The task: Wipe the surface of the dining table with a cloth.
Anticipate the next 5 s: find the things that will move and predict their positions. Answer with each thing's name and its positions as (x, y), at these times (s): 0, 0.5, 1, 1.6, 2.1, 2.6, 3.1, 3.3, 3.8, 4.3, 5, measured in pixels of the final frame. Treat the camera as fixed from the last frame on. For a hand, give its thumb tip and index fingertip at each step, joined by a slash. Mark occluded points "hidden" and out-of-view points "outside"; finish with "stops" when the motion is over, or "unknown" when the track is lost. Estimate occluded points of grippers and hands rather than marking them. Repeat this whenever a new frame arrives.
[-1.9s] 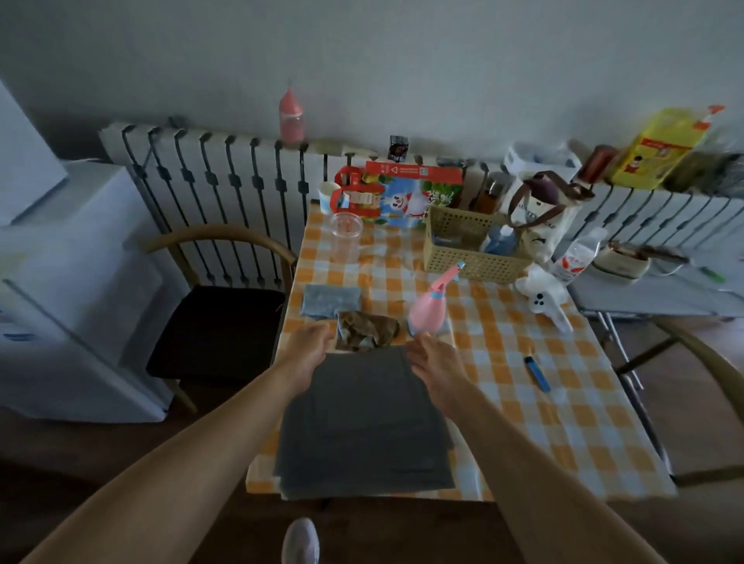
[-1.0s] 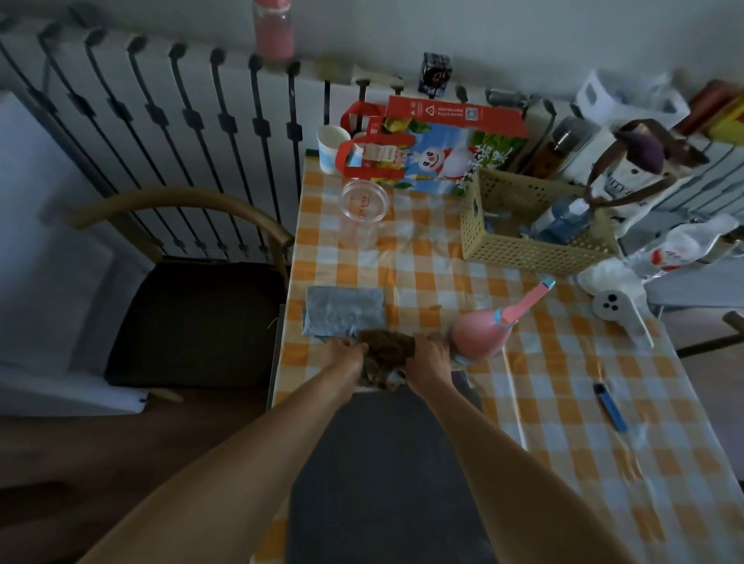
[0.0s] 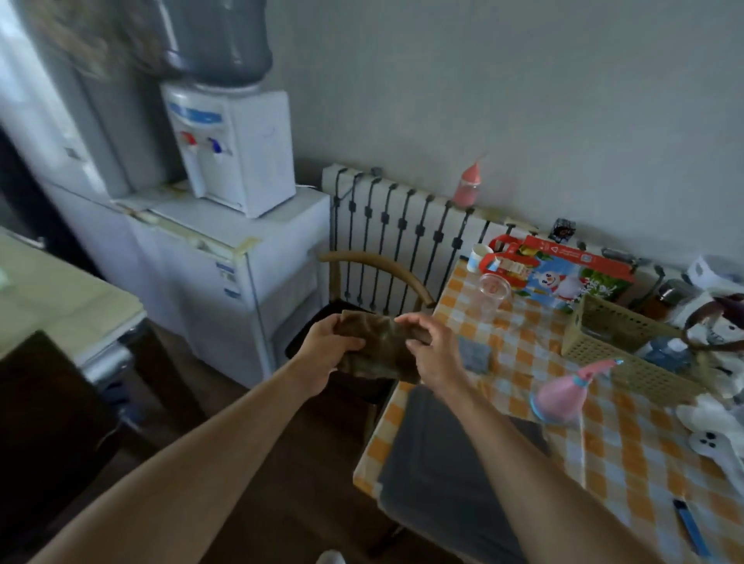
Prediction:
brown cleaning cloth: (379, 347) (78, 433) outside hidden hidden hidden hidden hidden outside outside outside
left hand: (363, 344)/(365, 324) (26, 439)/(27, 401) unknown
right hand: (406, 340)/(391, 322) (126, 405)/(100, 391) outside unknown

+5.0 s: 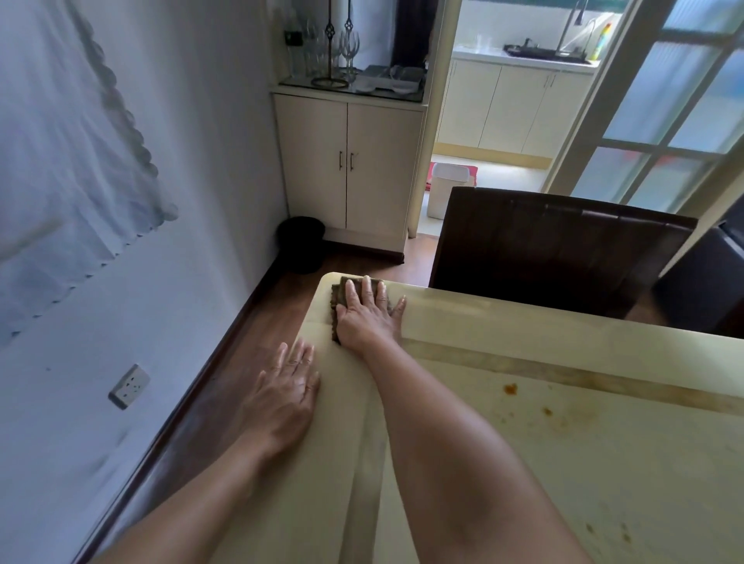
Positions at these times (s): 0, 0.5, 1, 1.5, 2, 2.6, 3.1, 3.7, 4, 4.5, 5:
brown cleaning cloth: (362, 308) (468, 327) (322, 354) (422, 390) (405, 420) (282, 475) (443, 524) outside outside outside outside
left hand: (316, 367)/(308, 335) (319, 364)/(309, 335) (299, 353)/(292, 330) (297, 440)/(283, 393) (275, 506)/(255, 440) outside/(213, 511) outside outside outside outside outside
right hand: (342, 303)/(351, 278) (449, 321)/(463, 296) (289, 365)/(299, 325) (403, 385)/(412, 348) (376, 414)/(395, 373) (246, 477)/(267, 420) (414, 519)/(436, 462) outside/(219, 552) outside outside outside

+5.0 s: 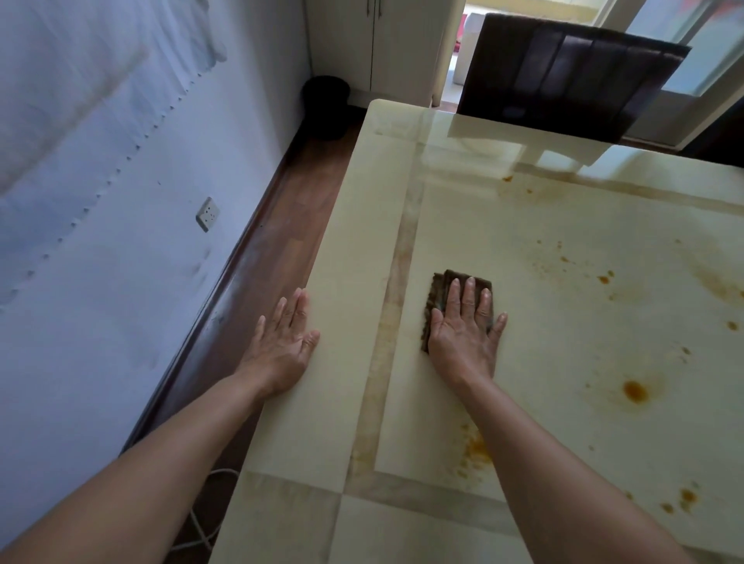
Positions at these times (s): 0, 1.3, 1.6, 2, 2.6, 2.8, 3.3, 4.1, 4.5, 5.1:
brown cleaning cloth: (458, 312) (364, 367) (429, 387) (359, 417) (327, 480) (388, 499) (314, 559) outside outside (512, 450)
left hand: (314, 328)/(301, 290) (279, 412)/(264, 368) (278, 412)/(265, 367) (272, 417)/(264, 371) (274, 443)/(279, 393) (272, 444)/(274, 398) (275, 442)/(280, 392) (426, 492)/(416, 407) (410, 539)/(414, 416) (409, 535)/(399, 413)
right hand: (438, 309)/(461, 279) (346, 365)/(357, 325) (408, 383)/(429, 346) (331, 414)/(353, 366) (315, 492)/(323, 430) (370, 509)/(385, 447) outside/(267, 539) outside outside/(469, 553) (494, 462)/(499, 410)

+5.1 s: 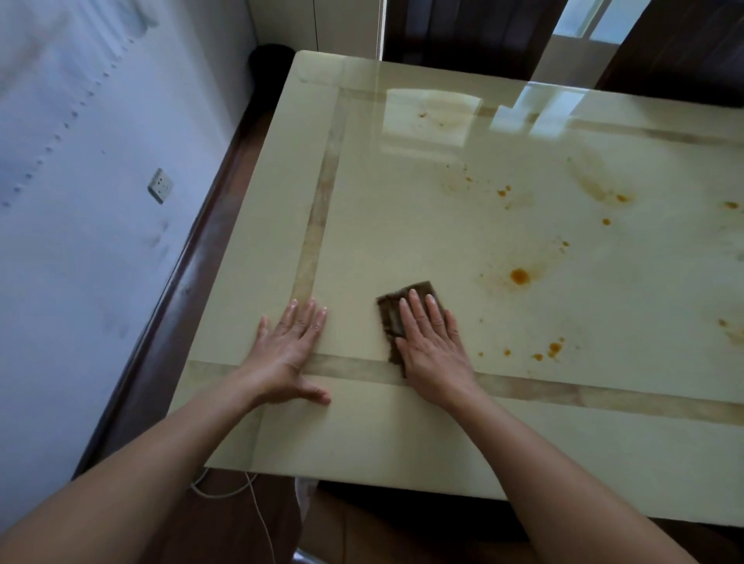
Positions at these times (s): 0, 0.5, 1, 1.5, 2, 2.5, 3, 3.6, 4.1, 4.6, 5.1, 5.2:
brown cleaning cloth: (414, 326) (416, 325) (367, 280) (432, 262) (386, 243) (427, 211) (431, 209) (397, 171) (452, 175) (450, 170) (398, 130) (401, 126)
left hand: (330, 396)/(318, 304) (335, 365)/(322, 276) (340, 301)/(344, 221) (347, 277)/(349, 206) (347, 278)/(343, 201) (349, 269)/(342, 199) (372, 223)/(362, 162) (372, 226)/(363, 163) (375, 211)/(363, 150) (387, 183)/(376, 129) stops
right hand: (399, 336)/(404, 297) (391, 339)/(396, 298) (349, 290)/(354, 253) (420, 264)/(437, 234) (364, 245)/(372, 213) (412, 208)/(421, 182) (416, 210)/(429, 180) (381, 167)/(386, 144) (438, 173)/(450, 149) (435, 170)/(447, 144) (383, 126)/(385, 106) (387, 121)/(390, 101)

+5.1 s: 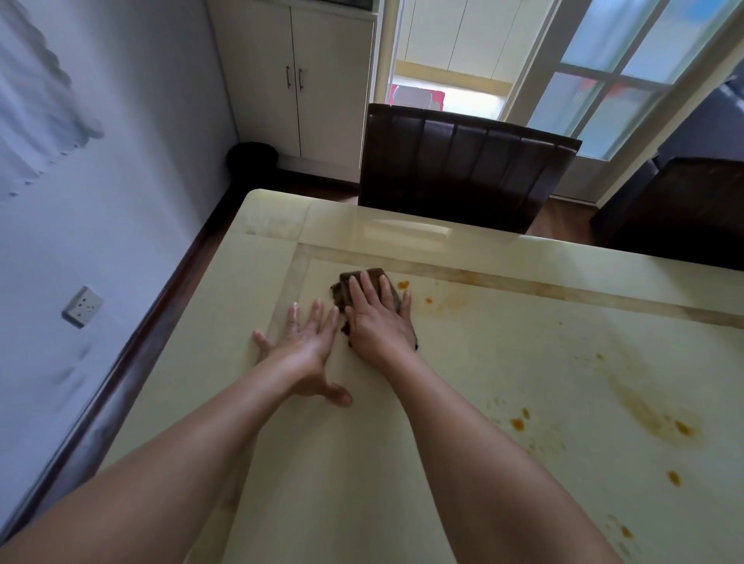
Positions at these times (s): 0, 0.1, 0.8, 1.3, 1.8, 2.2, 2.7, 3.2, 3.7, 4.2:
brown cleaning cloth: (370, 307) (374, 299) (441, 301) (392, 263) (433, 232) (499, 255) (427, 310) (466, 326) (510, 360) (460, 431)
left hand: (351, 402)/(333, 305) (350, 401)/(334, 306) (377, 348)/(362, 263) (380, 345)/(364, 267) (379, 346)/(365, 268) (379, 345)/(365, 269) (383, 345)/(368, 265) (402, 418)/(389, 322) (402, 417)/(390, 322) (418, 478)/(406, 366)
right hand: (350, 304)/(354, 274) (356, 296)/(362, 266) (423, 299)/(436, 269) (375, 261)/(377, 236) (421, 230)/(431, 207) (484, 250)/(498, 232) (404, 306)/(417, 276) (447, 323)/(460, 293) (489, 347)/(521, 329) (433, 432)/(452, 385)

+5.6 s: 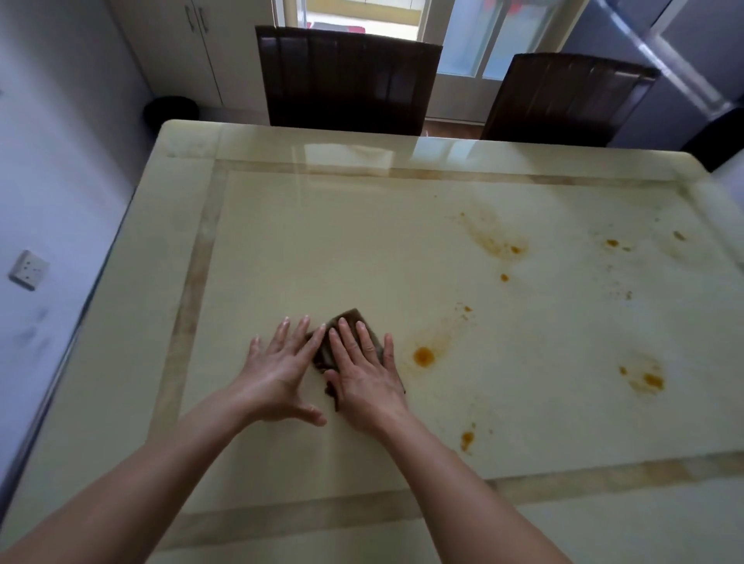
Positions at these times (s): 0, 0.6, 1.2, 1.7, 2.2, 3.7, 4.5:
brown cleaning cloth: (352, 355) (433, 355) (369, 437) (437, 445) (381, 523) (440, 472) (494, 427)
left hand: (324, 418)/(315, 318) (323, 420)/(319, 327) (319, 467)/(325, 356) (321, 524)/(326, 403) (320, 514)/(328, 405) (394, 526)/(384, 411) (398, 527)/(384, 409)
right hand: (328, 365)/(334, 324) (411, 354)/(436, 325) (349, 455)/(357, 402) (419, 450)/(434, 404) (351, 541)/(372, 477) (432, 506)/(420, 441) (488, 447)/(473, 396)

